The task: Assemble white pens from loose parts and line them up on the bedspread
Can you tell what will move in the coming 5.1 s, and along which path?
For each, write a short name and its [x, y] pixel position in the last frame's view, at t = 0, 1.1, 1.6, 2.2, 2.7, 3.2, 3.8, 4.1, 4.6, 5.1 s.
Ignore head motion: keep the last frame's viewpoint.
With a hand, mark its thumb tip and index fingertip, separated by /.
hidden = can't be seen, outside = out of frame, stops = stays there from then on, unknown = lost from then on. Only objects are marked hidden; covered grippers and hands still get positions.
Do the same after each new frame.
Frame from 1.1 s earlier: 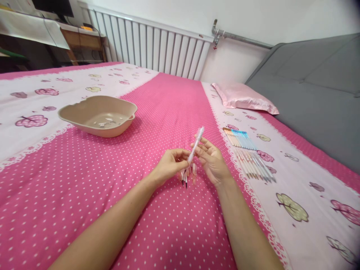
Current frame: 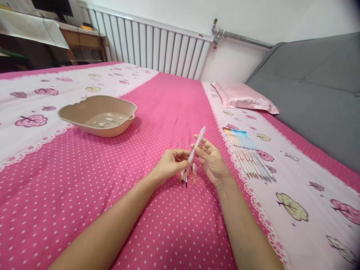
white pen: [196, 146] [196, 146] [197, 149] [196, 149] [194, 148] [192, 148] [176, 139] [175, 138] [175, 138] [169, 143]
left hand: [193, 164]/[198, 160] [195, 164]/[197, 159] [196, 158]/[203, 167] [195, 160]/[198, 169] [195, 163]/[194, 169] [197, 165]/[189, 166] [187, 150]/[177, 151] [187, 150]/[177, 151] [188, 151]/[177, 151] [181, 141]/[179, 142]
right hand: [195, 149]/[197, 137] [194, 149]/[195, 136] [198, 148]/[195, 135] [196, 149]/[195, 137] [194, 151]/[193, 139] [193, 150]/[192, 140] [184, 158]/[184, 148] [178, 163]/[182, 153] [178, 160]/[179, 155] [175, 164]/[177, 159]

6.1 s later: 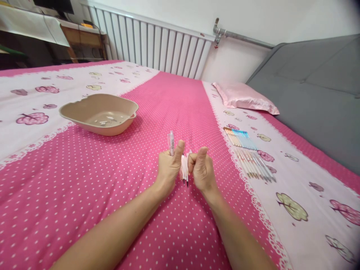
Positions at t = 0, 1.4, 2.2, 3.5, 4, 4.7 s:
white pen: [172, 149] [180, 140] [291, 170] [269, 163] stops
left hand: [184, 140]/[180, 165] [157, 136]/[166, 130] [177, 181]/[166, 162] [177, 178]/[166, 161] stops
right hand: [204, 148]/[189, 174] [185, 155]/[186, 152] [300, 182]/[297, 178] [279, 175]/[278, 174] [280, 175]/[278, 174] [279, 180]/[278, 180]

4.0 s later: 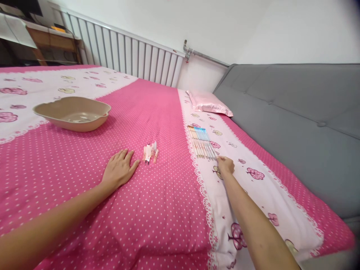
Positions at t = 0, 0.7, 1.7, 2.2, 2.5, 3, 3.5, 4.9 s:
left hand: [138, 161]/[132, 151] [138, 161]/[133, 151] [139, 161]/[133, 152] [138, 161]/[133, 152] [137, 164]/[131, 154] [125, 191]/[122, 172] [117, 203]/[117, 179] [75, 171]/[72, 157]
right hand: [217, 157]/[218, 157] [216, 160]/[216, 161] [220, 161]/[219, 161] [219, 163]/[226, 164] [223, 179]/[232, 179] [225, 201]/[235, 199] [224, 202]/[234, 199] [203, 180]/[212, 173]

